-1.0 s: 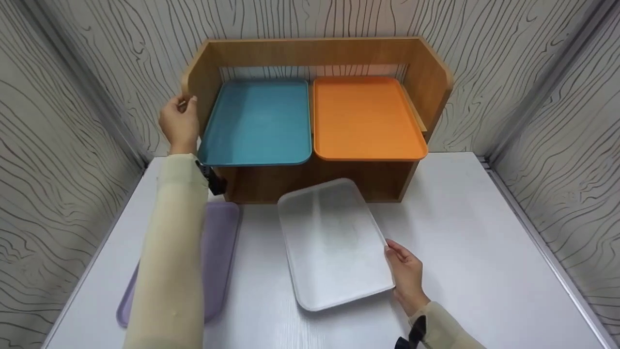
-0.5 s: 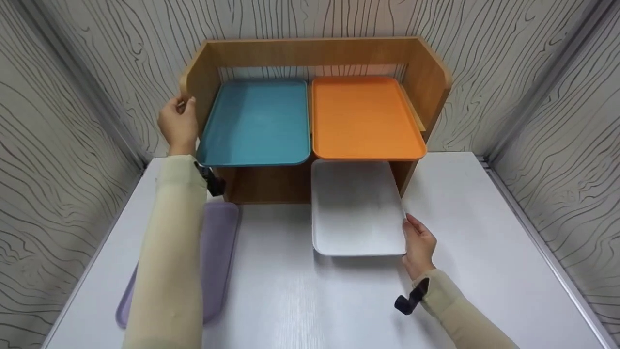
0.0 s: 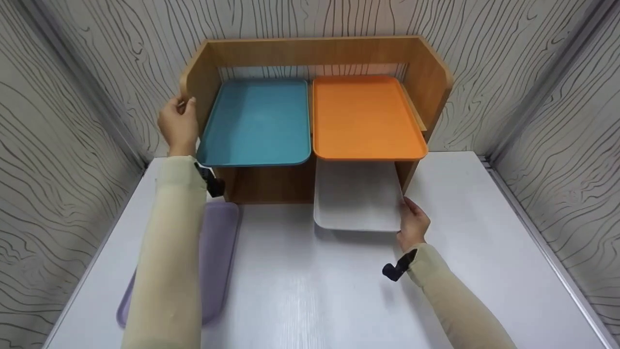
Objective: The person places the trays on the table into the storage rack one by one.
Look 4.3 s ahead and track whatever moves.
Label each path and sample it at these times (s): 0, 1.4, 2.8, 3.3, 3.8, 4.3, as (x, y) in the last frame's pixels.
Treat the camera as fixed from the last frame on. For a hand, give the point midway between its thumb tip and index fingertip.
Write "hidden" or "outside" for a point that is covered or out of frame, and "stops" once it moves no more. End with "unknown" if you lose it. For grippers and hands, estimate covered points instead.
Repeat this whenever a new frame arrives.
left hand: (199, 105) (200, 106) (193, 119) (178, 167) (159, 218) (146, 260)
right hand: (410, 209) (408, 204) (434, 177) (458, 103) (450, 82) (450, 84)

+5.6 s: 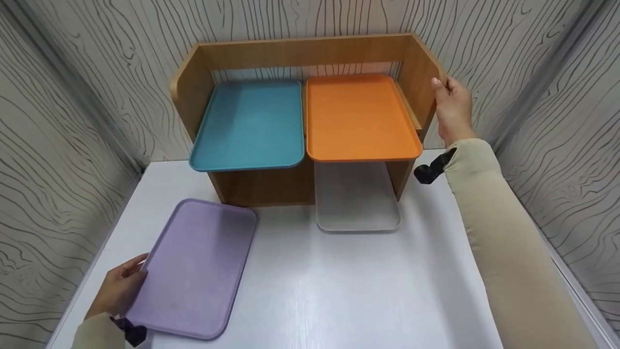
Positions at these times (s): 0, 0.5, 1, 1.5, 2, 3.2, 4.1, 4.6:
purple tray: (195, 265) (200, 265) (212, 265) (238, 249) (257, 223) (267, 196) (273, 190) (274, 191)
left hand: (156, 269) (164, 260) (177, 255) (202, 240) (219, 224) (236, 198) (245, 197) (245, 202)

